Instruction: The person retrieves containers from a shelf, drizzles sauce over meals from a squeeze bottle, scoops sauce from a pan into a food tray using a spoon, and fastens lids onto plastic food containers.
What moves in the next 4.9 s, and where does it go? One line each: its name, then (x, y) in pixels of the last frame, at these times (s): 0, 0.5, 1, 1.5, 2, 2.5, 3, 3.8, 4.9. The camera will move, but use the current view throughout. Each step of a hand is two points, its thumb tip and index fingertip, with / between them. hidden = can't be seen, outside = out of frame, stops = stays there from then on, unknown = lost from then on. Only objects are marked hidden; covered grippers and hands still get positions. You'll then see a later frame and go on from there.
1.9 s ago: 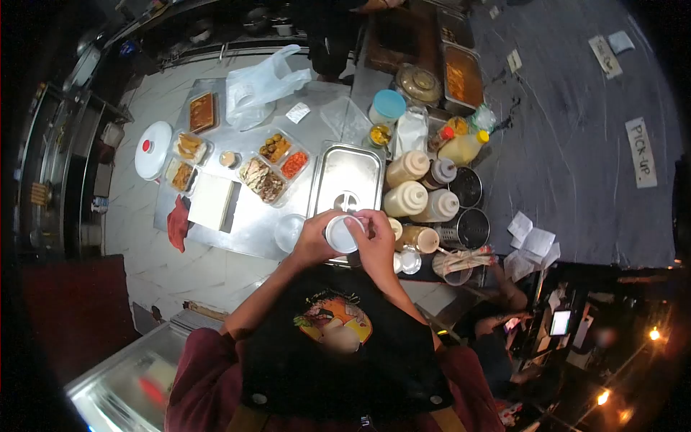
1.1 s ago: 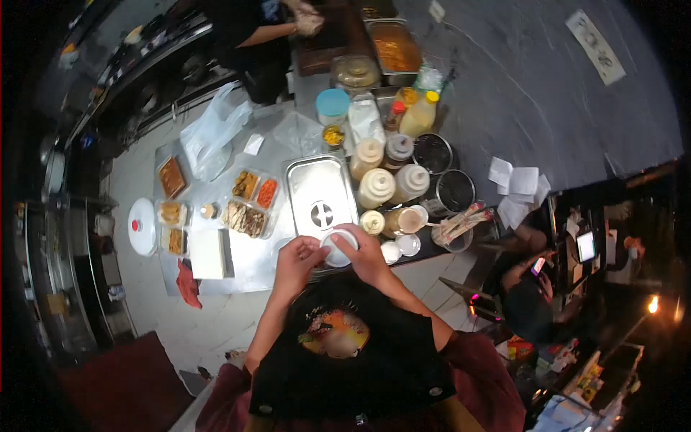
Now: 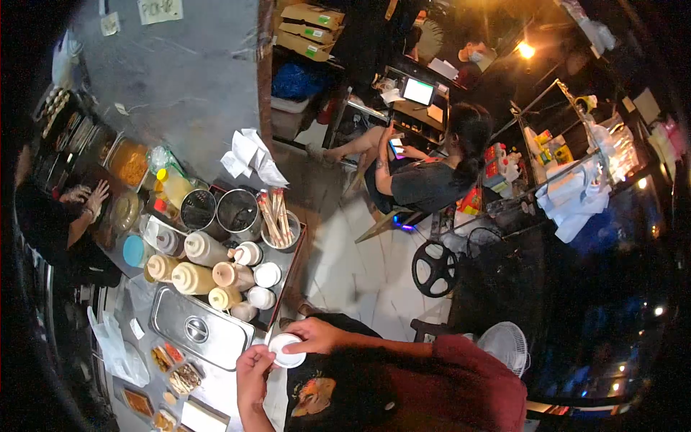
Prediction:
small white lidded sauce cup: (287, 350) (346, 344) (411, 278) (407, 233) (364, 155) (350, 103) (345, 86) (363, 104) (373, 102)
left hand: (272, 355)/(270, 352) (335, 345)/(334, 341) (408, 270)/(403, 271) (409, 225)/(401, 225) (372, 148)/(368, 153) (353, 103)/(349, 107) (349, 83)/(342, 87) (364, 102)/(362, 106) (372, 97)/(372, 103)
right hand: (287, 351)/(280, 343) (345, 347)/(335, 337) (413, 278)/(405, 277) (416, 235)/(408, 234) (383, 148)/(372, 155) (359, 92)/(351, 97) (387, 82)/(387, 84) (382, 88)/(382, 91) (379, 104)/(380, 105)

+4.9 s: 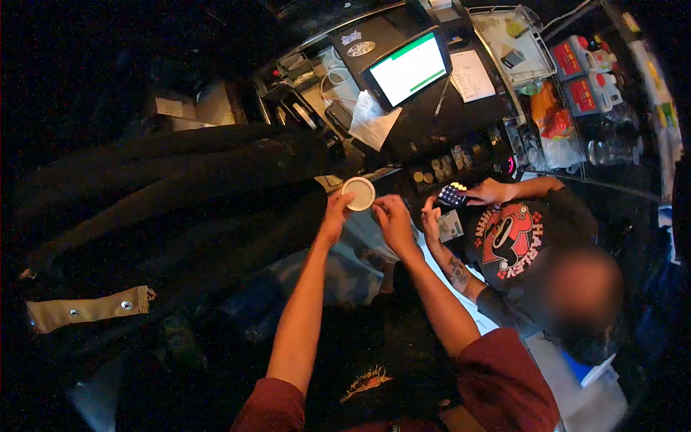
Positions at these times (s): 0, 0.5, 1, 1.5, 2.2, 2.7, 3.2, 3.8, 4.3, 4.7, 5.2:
small white lidded sauce cup: (358, 193) (361, 192) (360, 192) (353, 199) (347, 199) (356, 196) (355, 192) (362, 212) (354, 308) (388, 360) (471, 392)
left hand: (350, 193)/(357, 188) (356, 192)/(363, 190) (355, 191)/(361, 187) (352, 195)/(355, 192) (352, 197)/(342, 188) (360, 199)/(351, 190) (362, 195)/(353, 185) (368, 214)/(363, 203) (356, 305)/(348, 281) (391, 367)/(394, 342) (473, 399)/(473, 386)
right hand: (377, 206)/(378, 202) (370, 190)/(368, 181) (363, 180)/(362, 171) (346, 165)/(345, 172) (336, 165)/(335, 157) (327, 151)/(332, 157) (329, 153)/(335, 149) (347, 165)/(353, 167) (352, 266)/(355, 259) (393, 330)/(386, 322) (459, 382)/(458, 365)

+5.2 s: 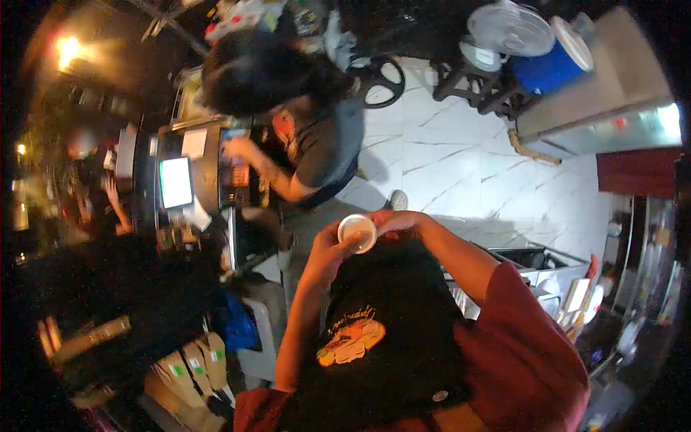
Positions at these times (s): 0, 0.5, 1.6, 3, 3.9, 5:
small white lidded sauce cup: (356, 233) (478, 153) (572, 197) (591, 309) (572, 331) (572, 331)
left hand: (361, 234)/(361, 227) (489, 153)/(482, 149) (578, 200)/(571, 201) (602, 280)/(604, 284) (610, 284)/(607, 285) (605, 294)/(600, 292)
right hand: (367, 240)/(351, 233) (511, 156)/(493, 158) (580, 204)/(573, 200) (594, 311)/(591, 311) (590, 325)/(587, 332) (598, 292)/(590, 299)

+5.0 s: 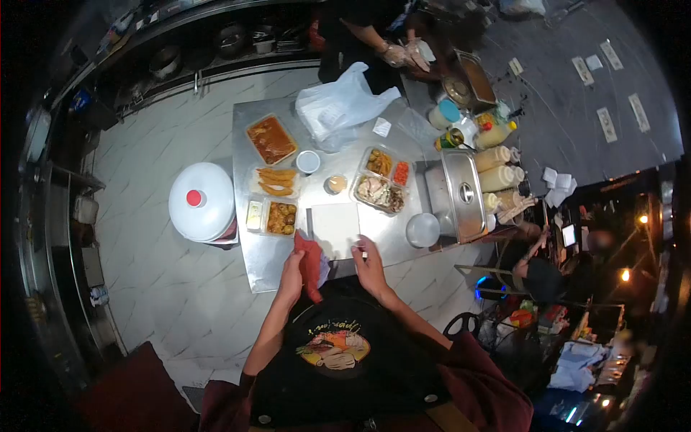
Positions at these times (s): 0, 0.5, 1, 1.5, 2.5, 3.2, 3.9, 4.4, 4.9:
red and lavender cloth: (311, 264) (447, 247) (470, 220) stops
left hand: (300, 249)/(308, 248) (371, 251)/(364, 245) (360, 238)/(329, 226) (366, 231)/(331, 215) (365, 238)/(322, 222) (367, 235)/(320, 227) (366, 238)/(327, 231) (360, 233)/(323, 224) (359, 234)/(320, 224)
right hand: (352, 252)/(358, 237) (462, 247)/(460, 236) (410, 241)/(403, 234) (369, 241)/(360, 231) (371, 238)/(359, 227) (365, 239)/(352, 228) (358, 230)/(355, 224) (363, 223)/(359, 224) (361, 224)/(359, 223)

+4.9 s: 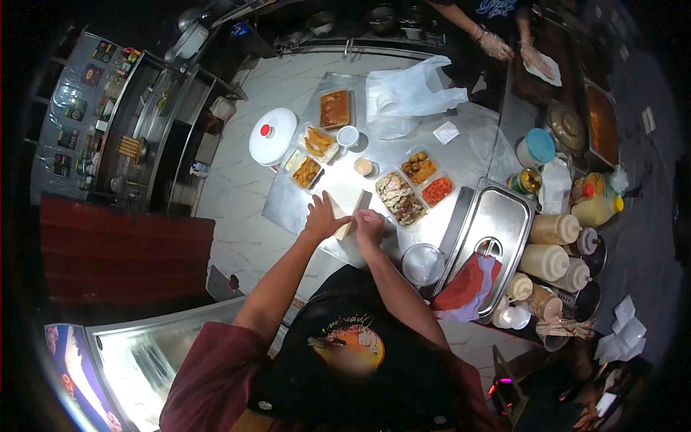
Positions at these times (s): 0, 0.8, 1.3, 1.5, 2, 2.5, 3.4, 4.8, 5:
rectangular container of orange-brown saucy food: (335, 108) (335, 108) (335, 108) (335, 108) (335, 108) (334, 107) (338, 102) (309, 95) (309, 95)
squeeze bottle of tan sauce: (554, 229) (554, 229) (554, 229) (554, 229) (554, 229) (554, 229) (555, 228) (405, 134) (394, 140)
left hand: (351, 221)/(322, 190) (351, 224)/(321, 192) (350, 225)/(324, 194) (349, 224)/(320, 190) (347, 221)/(313, 194) (338, 98)/(304, 91) (338, 112)/(332, 70) (356, 140)/(347, 115) (343, 149)/(331, 120)
right hand: (356, 212)/(359, 212) (354, 214)/(355, 211) (355, 213)/(353, 212) (349, 216)/(350, 216) (351, 220)/(351, 222) (364, 241)/(366, 240) (563, 234)/(570, 219) (309, 114)/(251, 93) (304, 140)/(316, 99)

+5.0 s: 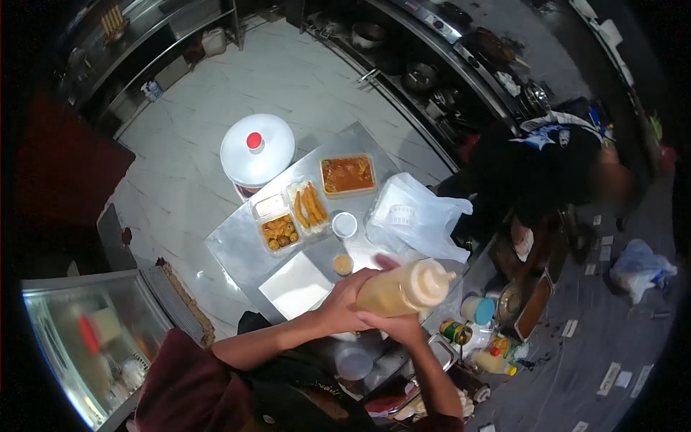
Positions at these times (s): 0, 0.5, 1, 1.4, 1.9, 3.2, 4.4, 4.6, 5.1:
rectangular container of orange-brown saucy food: (348, 174) (354, 170) (357, 184) (350, 180) stops
squeeze bottle of tan sauce: (403, 289) (430, 279) (421, 259) (408, 218) (395, 190) (413, 222) (388, 215) (393, 223) (457, 340)
left hand: (385, 322)/(383, 275) (350, 189)/(351, 146) (339, 186)/(371, 159) (241, 206)/(230, 194) (236, 228)/(221, 214) (238, 229)/(223, 214) (236, 228)/(222, 215) (237, 229)/(222, 215) (242, 231)/(226, 219)
right hand: (364, 311)/(393, 261) (401, 278)/(428, 257) (407, 258)/(432, 225) (398, 222)/(403, 187) (381, 189)/(380, 166) (407, 224)/(406, 202) (370, 213)/(374, 188) (371, 223)/(380, 189) (455, 359)/(498, 340)

